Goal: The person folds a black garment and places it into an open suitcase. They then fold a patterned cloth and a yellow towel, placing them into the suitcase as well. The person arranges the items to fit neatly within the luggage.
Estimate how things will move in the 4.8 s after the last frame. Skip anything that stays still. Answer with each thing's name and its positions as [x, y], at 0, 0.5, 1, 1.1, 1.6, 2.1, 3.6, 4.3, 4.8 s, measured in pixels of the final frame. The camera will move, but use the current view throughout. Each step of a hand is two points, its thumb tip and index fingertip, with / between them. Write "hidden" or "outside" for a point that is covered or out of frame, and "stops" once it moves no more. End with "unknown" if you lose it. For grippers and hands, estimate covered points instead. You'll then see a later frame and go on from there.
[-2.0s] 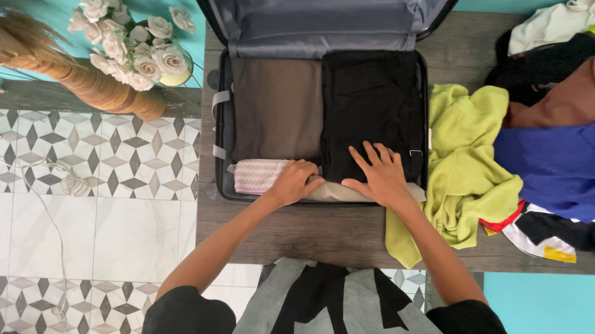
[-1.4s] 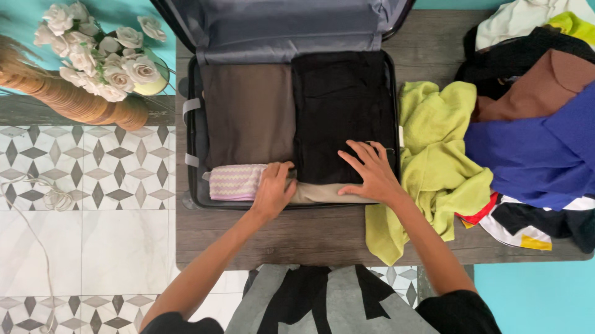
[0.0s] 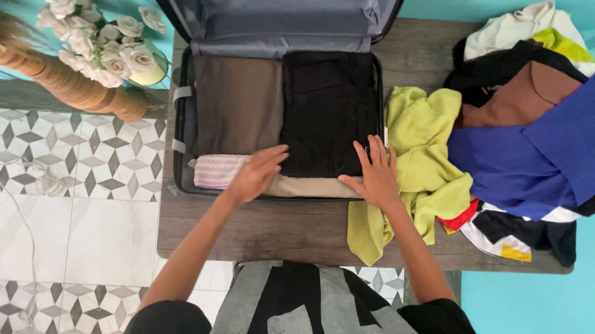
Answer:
pink and white zigzag patterned cloth: [223, 172] [222, 170] [226, 172] [226, 173] [235, 179] [225, 175] [229, 171] stops
left hand: [278, 171]/[284, 153] [265, 177]/[274, 164] [261, 186]/[272, 167] [260, 187]/[271, 168] [246, 192]/[256, 168] [199, 177]/[213, 160] [238, 174]/[228, 151] [262, 191]/[254, 174] [265, 189]/[259, 177]
right hand: [339, 178]/[357, 142] [339, 176]/[358, 144] [340, 175]/[359, 145] [340, 176]/[359, 146] [329, 174]/[349, 148] [247, 187]/[241, 158] [290, 181]/[295, 171] [318, 196]/[328, 173] [326, 203]/[335, 178]

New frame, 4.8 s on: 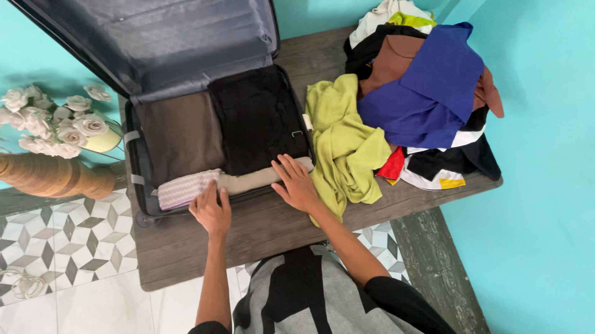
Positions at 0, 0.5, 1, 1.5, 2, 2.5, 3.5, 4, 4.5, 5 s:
yellow-green towel: [344, 144] [344, 144] [346, 148] [347, 147] [352, 147] [353, 149] [340, 163] [331, 171] [328, 178] [325, 188]
left hand: [222, 190]/[215, 183] [233, 194]/[218, 186] [243, 197]/[229, 189] [272, 194]/[271, 188] [330, 182]/[330, 175] [358, 170]/[348, 164] [330, 175]/[320, 163] [311, 155]/[312, 139] [306, 155]/[313, 155] [290, 164]/[279, 151]
right hand: [273, 184]/[274, 162] [307, 171]/[310, 157] [340, 156]/[351, 138] [347, 151]/[354, 142] [357, 157]/[363, 153] [353, 193]/[359, 190] [334, 166]/[338, 147] [318, 197]/[322, 173] [339, 138]/[335, 135] [287, 171]/[280, 161]

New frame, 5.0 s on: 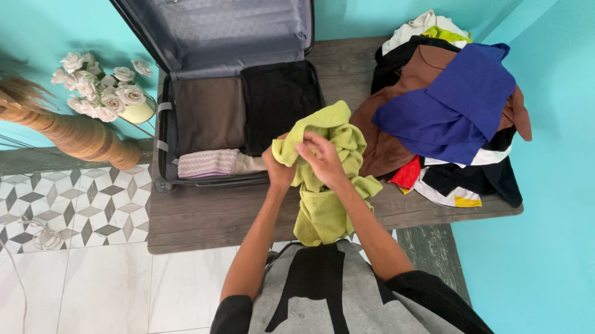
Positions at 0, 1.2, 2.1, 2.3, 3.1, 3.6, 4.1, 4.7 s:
yellow-green towel: [330, 172] [280, 159] [241, 156] [212, 152] [255, 168] [244, 168] [292, 111] [316, 117]
left hand: [301, 144]/[293, 129] [164, 152]/[153, 146] [176, 122]/[183, 97] [120, 126]/[119, 99] [68, 156]/[64, 145] [66, 143]/[57, 136] [93, 88]/[78, 84] [189, 116]/[172, 123]
right hand: [296, 148]/[292, 139] [370, 86]/[359, 81] [266, 193]/[275, 145] [279, 199]/[280, 179] [422, 143]/[429, 134] [411, 158]/[418, 158] [459, 31]/[466, 27] [387, 76]/[397, 50]

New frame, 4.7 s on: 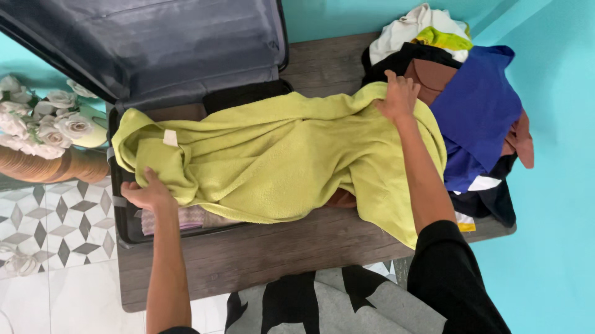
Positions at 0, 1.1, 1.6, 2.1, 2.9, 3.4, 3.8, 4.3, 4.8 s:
yellow-green towel: [297, 158] [248, 164] [259, 172] [266, 180] [280, 163] [286, 171] [304, 189] [297, 188] [272, 187]
left hand: [148, 169]/[129, 179] [90, 293]/[90, 285] [142, 261]/[138, 257] [93, 267]/[98, 251] [265, 227]/[266, 222] [269, 212]/[272, 210] [260, 242]/[262, 238] [309, 225]/[304, 216] [333, 192]/[331, 185]
right hand: [376, 102]/[387, 73] [209, 88]/[215, 73] [300, 175]/[297, 174] [375, 228]/[365, 227] [389, 219]/[366, 216] [437, 218]/[431, 210] [524, 215]/[508, 197] [444, 159]/[434, 161] [346, 225]/[351, 208]

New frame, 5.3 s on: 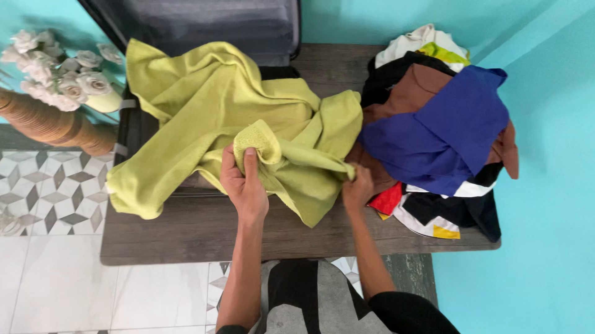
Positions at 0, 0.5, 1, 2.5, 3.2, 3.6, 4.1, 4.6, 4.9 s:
yellow-green towel: [242, 130] [221, 152] [202, 148] [199, 135] [171, 121] [194, 137] [196, 138] [201, 134] [209, 135]
left hand: [250, 149]/[251, 141] [191, 198]/[195, 192] [187, 224]/[171, 210] [126, 200]/[130, 197] [113, 215]/[114, 211] [109, 222]/[112, 217] [104, 188]/[105, 185] [118, 164]/[116, 160] [126, 173]/[122, 162]
right hand: [353, 180]/[352, 165] [374, 111]/[368, 108] [328, 39]/[331, 44] [208, 69]/[197, 52] outside [158, 45]/[162, 48] [149, 69]/[157, 65] [157, 68]/[150, 66] [159, 64]/[159, 69]

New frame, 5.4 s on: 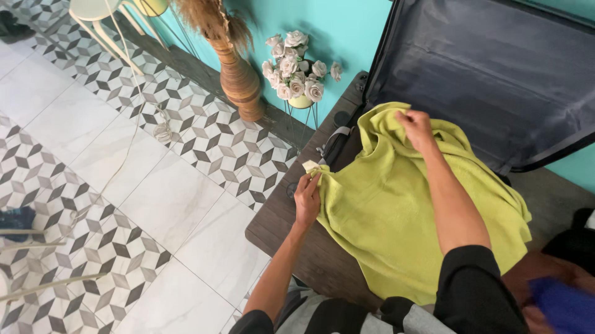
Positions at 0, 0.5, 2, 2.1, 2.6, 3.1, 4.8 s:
yellow-green towel: [409, 204] [414, 220] [435, 260] [432, 258] [427, 257] [425, 254] outside
left hand: [314, 185]/[319, 173] [315, 189]/[313, 183] [347, 197]/[352, 190] [346, 196]/[350, 190] [340, 191]/[342, 183] [334, 186]/[336, 179] outside
right hand: [397, 114]/[400, 123] [478, 143]/[487, 163] outside outside outside outside outside

